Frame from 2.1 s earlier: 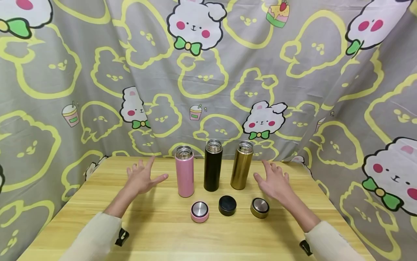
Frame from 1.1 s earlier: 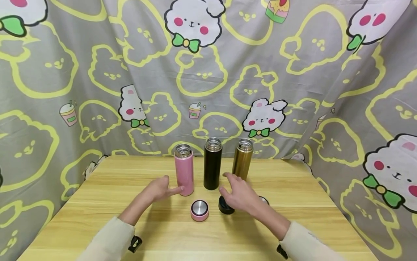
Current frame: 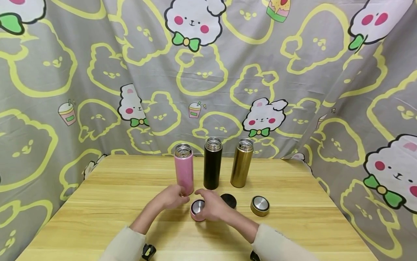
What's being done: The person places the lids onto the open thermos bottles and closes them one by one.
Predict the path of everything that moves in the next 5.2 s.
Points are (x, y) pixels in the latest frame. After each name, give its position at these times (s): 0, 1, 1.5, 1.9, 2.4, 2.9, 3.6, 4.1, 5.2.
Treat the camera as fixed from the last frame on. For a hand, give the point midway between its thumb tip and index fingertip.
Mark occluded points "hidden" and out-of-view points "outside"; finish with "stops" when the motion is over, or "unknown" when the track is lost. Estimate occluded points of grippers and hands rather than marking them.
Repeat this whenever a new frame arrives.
pink thermos bottle: (184, 172) (184, 172) (184, 172) (184, 172) (184, 172) (185, 172) (194, 183) (199, 187) (198, 188)
pink lid with steel top: (198, 210) (199, 206) (207, 194) (214, 189) (221, 191) (224, 190) (226, 188) (226, 189) (220, 151)
left hand: (187, 202) (181, 199) (174, 190) (177, 175) (183, 167) (184, 167) (195, 179) (200, 183) (200, 183)
right hand: (195, 207) (196, 209) (204, 196) (210, 191) (217, 192) (220, 192) (223, 190) (224, 191) (215, 150)

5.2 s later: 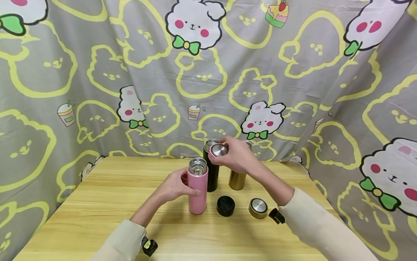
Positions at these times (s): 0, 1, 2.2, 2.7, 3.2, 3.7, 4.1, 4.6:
pink lid with steel top: (219, 152) (197, 159) stops
right hand: (214, 151) (192, 160) (195, 161) stops

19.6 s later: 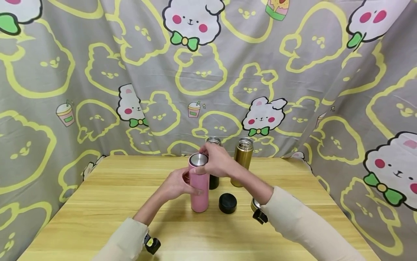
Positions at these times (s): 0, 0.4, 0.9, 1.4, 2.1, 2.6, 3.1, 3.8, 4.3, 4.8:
pink thermos bottle: (199, 188) (200, 188) (199, 188) (200, 188) (200, 189) (200, 189) (195, 185) (171, 162) (156, 161) (155, 161)
pink lid with steel top: (199, 162) (199, 163) (199, 162) (198, 162) (199, 162) (199, 163) (195, 159) (169, 137) (153, 136) (150, 138)
left hand: (202, 184) (201, 184) (201, 185) (201, 185) (201, 185) (202, 185) (197, 180) (171, 158) (156, 156) (154, 156)
right hand: (196, 163) (196, 162) (196, 164) (196, 163) (196, 164) (196, 165) (198, 162) (210, 166) (218, 174) (219, 177)

